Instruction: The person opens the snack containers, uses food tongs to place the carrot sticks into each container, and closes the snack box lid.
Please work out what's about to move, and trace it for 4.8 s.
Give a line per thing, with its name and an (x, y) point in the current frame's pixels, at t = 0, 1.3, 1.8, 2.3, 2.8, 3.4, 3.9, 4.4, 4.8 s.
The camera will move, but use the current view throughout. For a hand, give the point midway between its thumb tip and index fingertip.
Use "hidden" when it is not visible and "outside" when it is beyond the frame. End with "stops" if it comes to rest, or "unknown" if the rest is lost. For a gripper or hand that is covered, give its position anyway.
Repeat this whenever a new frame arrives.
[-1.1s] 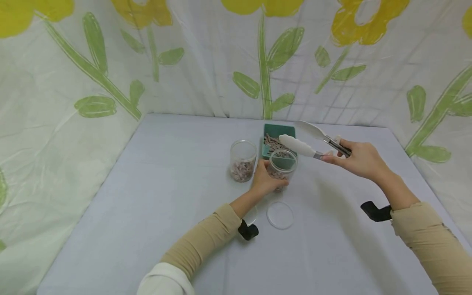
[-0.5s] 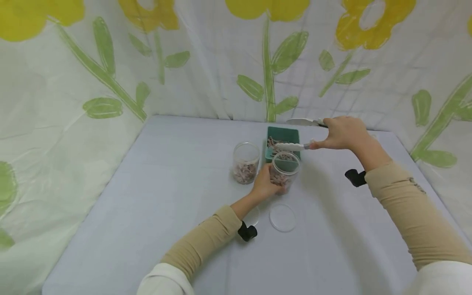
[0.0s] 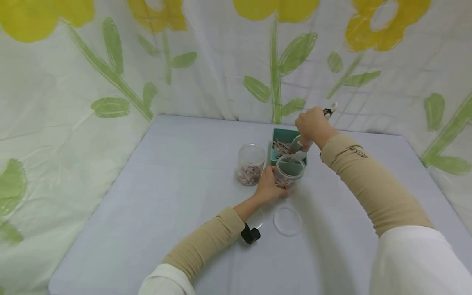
metal tongs with white tips: (302, 143) (326, 159) (341, 142) (328, 162) (325, 165) (327, 180) stops
round clear plastic lid: (255, 219) (255, 219) (255, 219) (255, 219) (255, 219) (255, 219) (255, 219) (248, 218) (271, 209)
left hand: (280, 181) (281, 180) (281, 180) (278, 181) (279, 182) (270, 188) (231, 172) (245, 165) (244, 171)
right hand: (303, 140) (341, 161) (348, 156) (328, 168) (323, 168) (327, 171) (269, 207) (245, 218) (261, 207)

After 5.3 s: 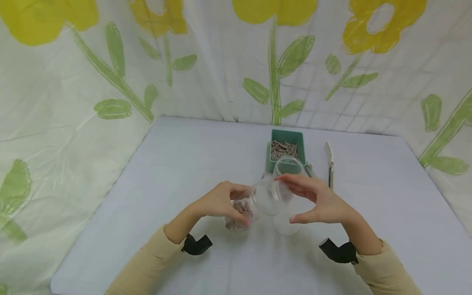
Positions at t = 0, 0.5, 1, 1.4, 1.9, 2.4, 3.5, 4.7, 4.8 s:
clear plastic snack jar: (251, 206) (250, 241) (249, 253) (255, 207) (264, 221) (266, 223) (255, 195) (241, 171) (241, 171)
round clear plastic lid: (285, 199) (275, 234) (274, 238) (272, 202) (276, 201) (275, 202) (257, 182) (242, 160) (242, 160)
left hand: (251, 207) (253, 242) (247, 249) (253, 211) (264, 217) (262, 215) (251, 193) (259, 180) (270, 185)
right hand: (283, 199) (272, 234) (271, 235) (271, 200) (273, 195) (272, 193) (262, 184) (281, 220) (281, 221)

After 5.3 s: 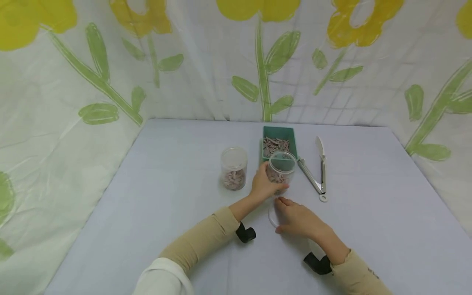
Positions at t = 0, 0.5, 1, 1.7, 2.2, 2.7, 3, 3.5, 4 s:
clear plastic snack jar: (281, 170) (281, 185) (276, 217) (277, 204) (284, 221) (273, 192) (283, 215) (279, 186) (279, 176)
round clear plastic lid: (277, 215) (313, 174) (299, 200) (292, 197) (298, 199) (278, 172) (291, 187) (288, 178) (282, 167)
left hand: (277, 174) (276, 188) (278, 214) (274, 206) (279, 216) (270, 191) (278, 211) (277, 191) (276, 174)
right hand: (275, 216) (308, 178) (296, 203) (287, 194) (292, 190) (284, 173) (280, 186) (277, 177) (275, 167)

